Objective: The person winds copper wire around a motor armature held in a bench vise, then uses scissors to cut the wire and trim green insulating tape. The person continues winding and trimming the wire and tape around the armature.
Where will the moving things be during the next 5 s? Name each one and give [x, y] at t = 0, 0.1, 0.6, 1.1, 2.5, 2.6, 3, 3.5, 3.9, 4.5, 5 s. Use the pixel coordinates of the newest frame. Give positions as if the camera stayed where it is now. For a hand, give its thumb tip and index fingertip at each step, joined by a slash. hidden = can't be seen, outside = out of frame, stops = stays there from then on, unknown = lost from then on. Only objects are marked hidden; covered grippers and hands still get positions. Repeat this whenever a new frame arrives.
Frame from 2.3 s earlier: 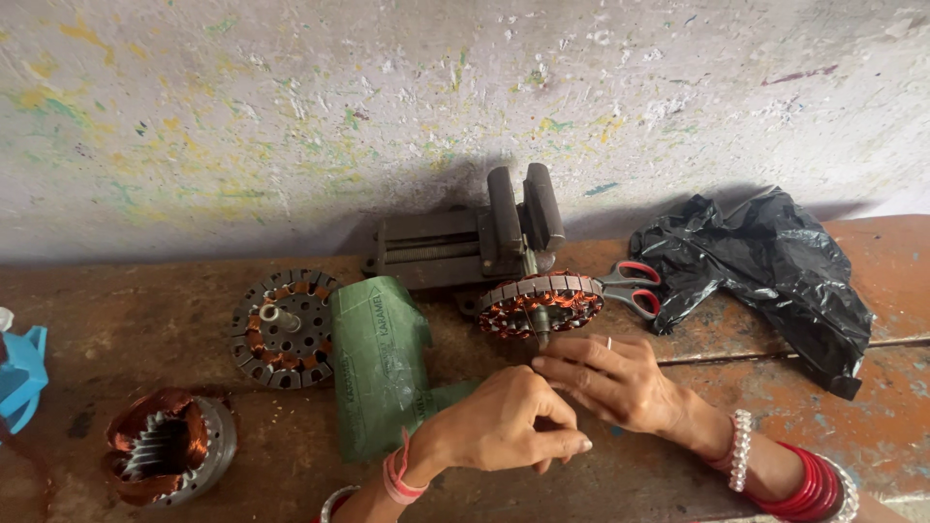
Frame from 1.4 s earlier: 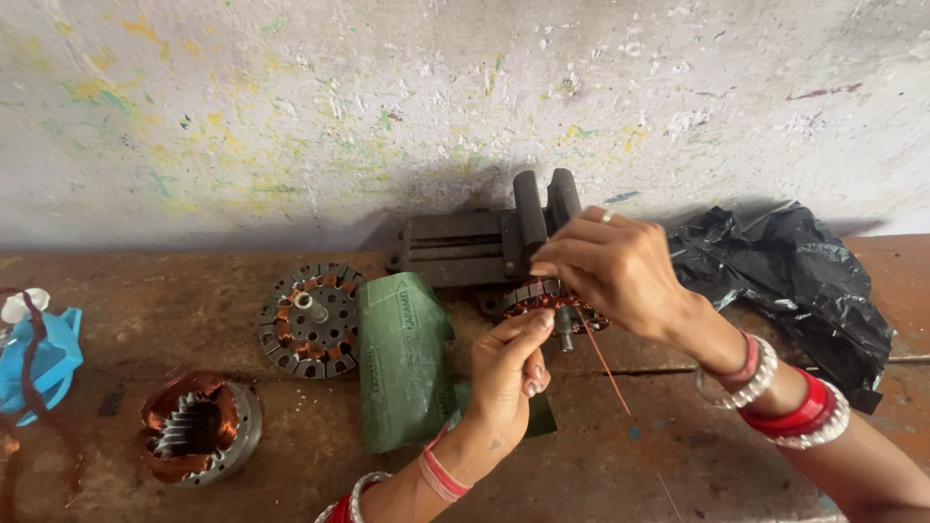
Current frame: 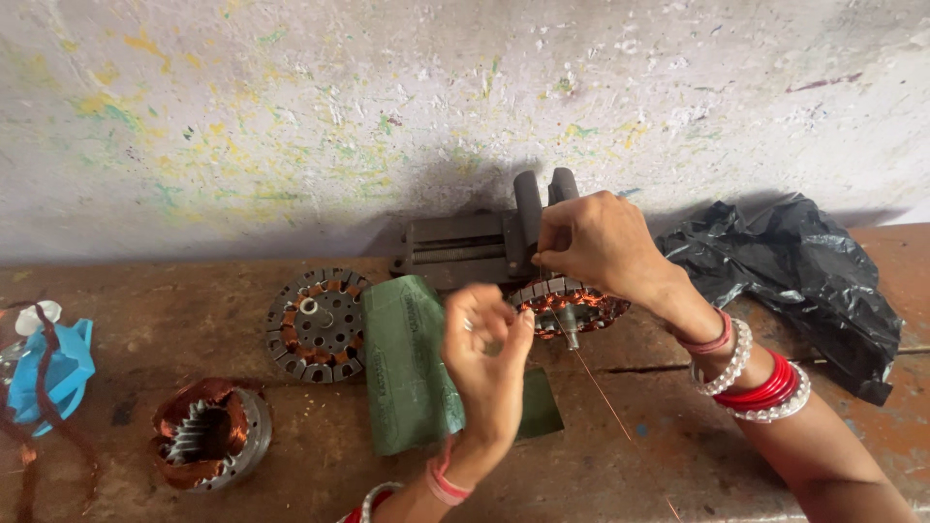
thin copper wire: [541, 273] [542, 274] [541, 272] [544, 278] [560, 240] [564, 243] [555, 247] [548, 237] [555, 225] [558, 220] [555, 217]
left hand: [526, 313]/[503, 295] [521, 304]/[490, 264] [532, 302]/[516, 264] [531, 302]/[528, 280] [546, 243]/[546, 238] [552, 248]/[554, 243] [544, 245]/[548, 243] [547, 247]/[554, 240] [541, 247]/[548, 242] [519, 238]/[529, 239] [523, 243]/[530, 242]
right hand: [542, 258]/[553, 246] [540, 257]/[553, 244] [540, 252]/[554, 249] [536, 265]/[535, 257] [571, 222]/[566, 221] [571, 227]/[564, 223] [575, 233]/[559, 218] [559, 225]/[553, 215] [576, 208]/[571, 197] [607, 191]/[602, 186] [601, 183]/[598, 176]

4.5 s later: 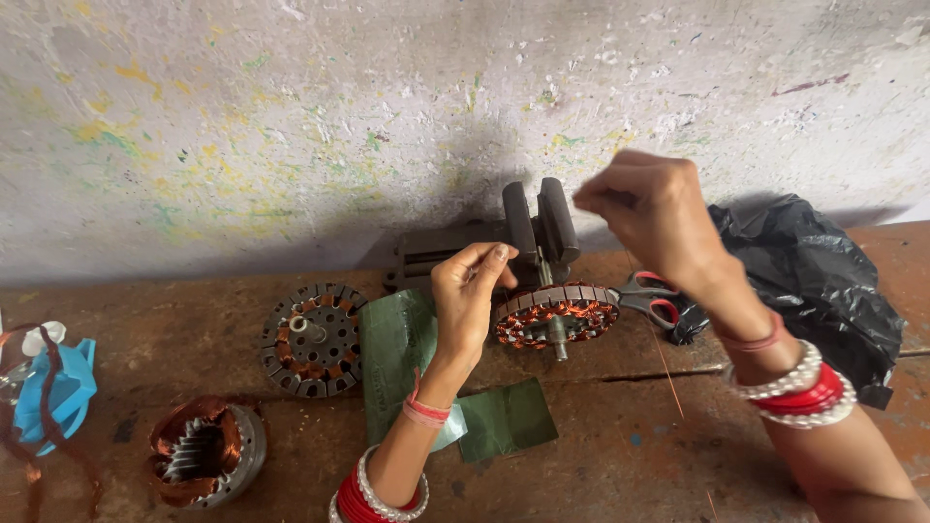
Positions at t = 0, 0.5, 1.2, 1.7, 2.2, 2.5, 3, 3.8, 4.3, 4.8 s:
thin copper wire: [542, 230] [539, 227] [527, 255] [517, 261] [525, 264] [530, 257] [523, 259] [522, 258] [534, 261] [532, 261]
left hand: [504, 249]/[515, 249] [508, 254]/[516, 252] [504, 260]/[514, 269] [512, 261]/[519, 253] [517, 265]/[527, 253] [523, 265]/[533, 256] [520, 267]/[517, 251] [512, 262]/[521, 251] [528, 268]/[529, 263] [513, 261]/[525, 253]
right hand: [589, 200]/[584, 196] [582, 193]/[579, 186] [549, 246]/[541, 235] [538, 265]/[533, 260] [539, 275]/[539, 268] [541, 242]/[537, 235] [553, 264]/[533, 252] [544, 268]/[537, 263] [546, 256]/[545, 249] [551, 264]/[550, 260]

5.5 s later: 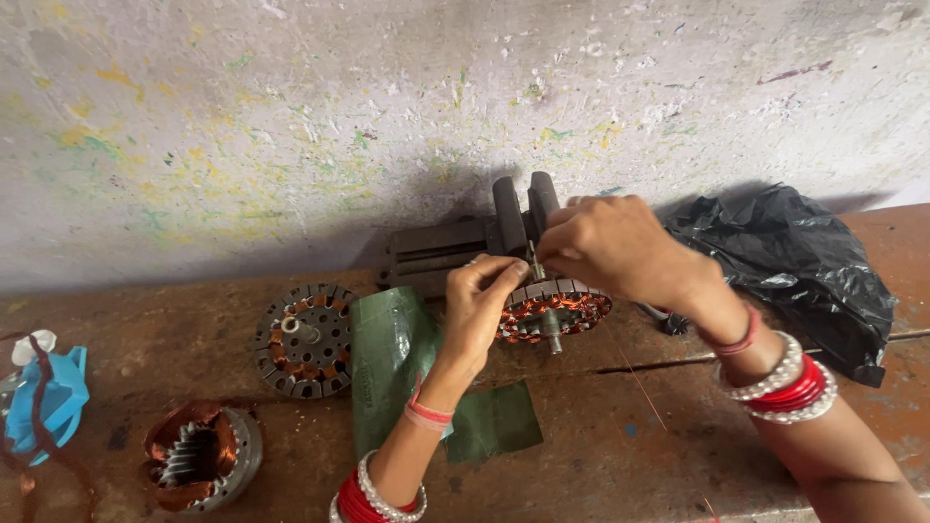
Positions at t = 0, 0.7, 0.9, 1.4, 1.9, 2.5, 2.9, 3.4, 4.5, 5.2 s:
scissors with red and black handles: [644, 307] [644, 307] [644, 307] [644, 307] [623, 286] [674, 232] [606, 243] [637, 232] [557, 244] [642, 255]
thin copper wire: [532, 263] [537, 276] [544, 262] [545, 249] [547, 247] [545, 247] [534, 251] [533, 252] [512, 267] [514, 259]
left hand: [523, 268]/[526, 266] [515, 263]/[526, 269] [518, 266]/[528, 274] [518, 266]/[524, 266] [516, 266]/[522, 264] [516, 263]/[522, 264] [502, 256]/[507, 266] [499, 253]/[504, 264] [503, 261]/[510, 271] [513, 269]/[512, 265]
right hand: [548, 265]/[550, 260] [565, 291]/[557, 286] [578, 253]/[571, 248] [581, 229]/[574, 221] [640, 316]/[622, 268] [697, 262]/[671, 238] [648, 279]/[629, 228] [682, 252]/[661, 211] [605, 247]/[594, 220] [658, 285]/[669, 287]

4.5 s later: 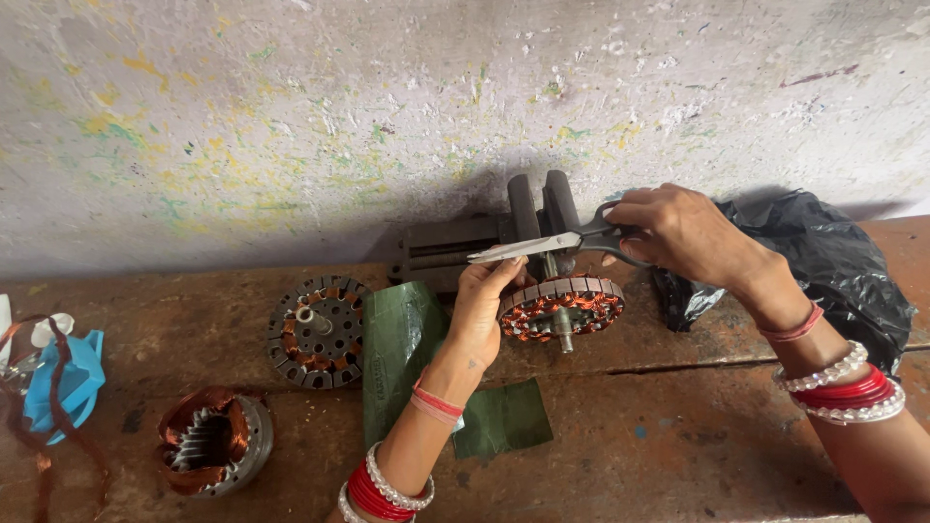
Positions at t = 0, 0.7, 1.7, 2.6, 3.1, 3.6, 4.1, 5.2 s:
scissors with red and black handles: [575, 240] [660, 254] [642, 311] stops
left hand: [519, 255]/[526, 266] [529, 263]/[527, 259] [517, 260]/[534, 259] [520, 261]/[524, 255] [523, 263]/[527, 256] [520, 260]/[524, 253] [520, 261]/[521, 253] [496, 252]/[508, 243]
right hand: [623, 244]/[612, 217] [674, 285]/[685, 287] [552, 261]/[547, 243] [547, 267]/[546, 258] [541, 244]/[528, 228] [538, 248]/[529, 236] [539, 255]/[530, 242] [540, 249]/[534, 245]

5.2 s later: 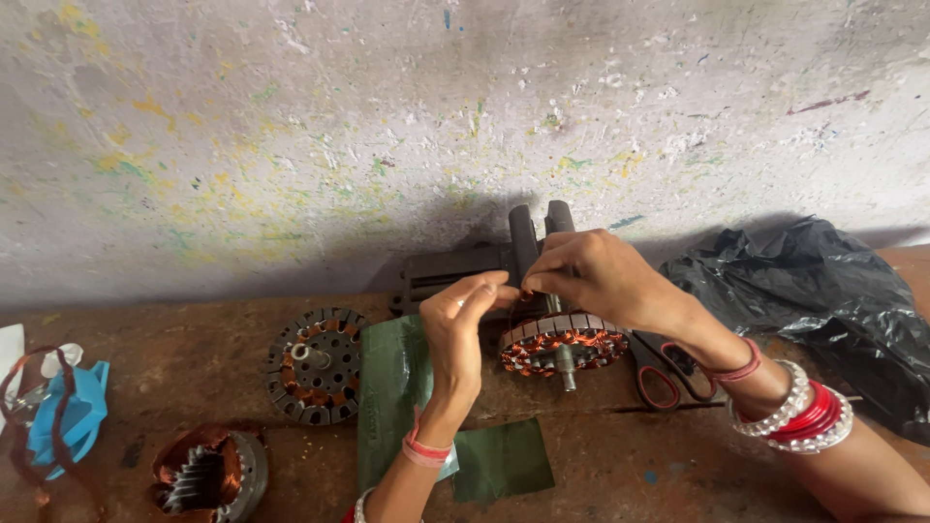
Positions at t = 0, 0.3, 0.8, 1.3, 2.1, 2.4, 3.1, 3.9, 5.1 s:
thin copper wire: [526, 293] [522, 294] [518, 305] [511, 299] [511, 305] [515, 305] [523, 303] [526, 309] hidden
left hand: [491, 286]/[503, 276] [483, 279]/[495, 271] [512, 305]/[499, 274] [510, 304]/[496, 276] [515, 313]/[504, 293] [516, 315]/[510, 306] [519, 312]/[524, 298] [521, 316]/[524, 301] [523, 298]/[515, 303]
right hand: [535, 283]/[529, 278] [547, 259]/[539, 249] [532, 303]/[522, 296] [520, 298]/[509, 285] [524, 300]/[519, 295] [527, 300]/[521, 294] [557, 342]/[534, 339] [583, 355]/[519, 341] [711, 255]/[697, 231]

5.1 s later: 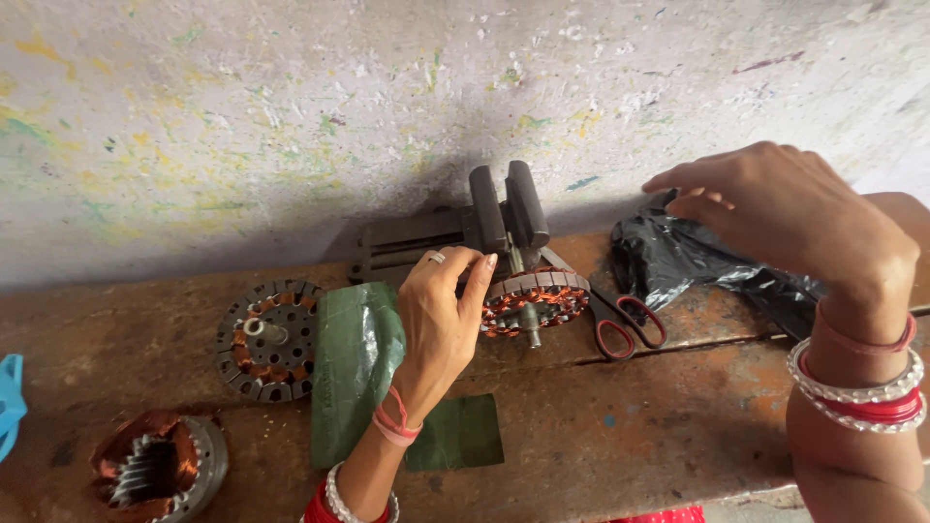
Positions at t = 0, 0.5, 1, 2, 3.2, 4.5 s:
black plastic bag: [705, 269] [723, 255] [693, 291] [721, 273] [718, 235] [735, 241]
left hand: [490, 259]/[482, 266] [500, 262]/[497, 264] [557, 318]/[560, 306] [680, 364]/[667, 308] [657, 274]/[673, 246] [615, 255]/[640, 214]
right hand: [672, 210]/[658, 187] [688, 229]/[713, 183] [700, 241]/[690, 241] [718, 214]/[723, 203] [695, 300]/[689, 288] [646, 266]/[635, 244]

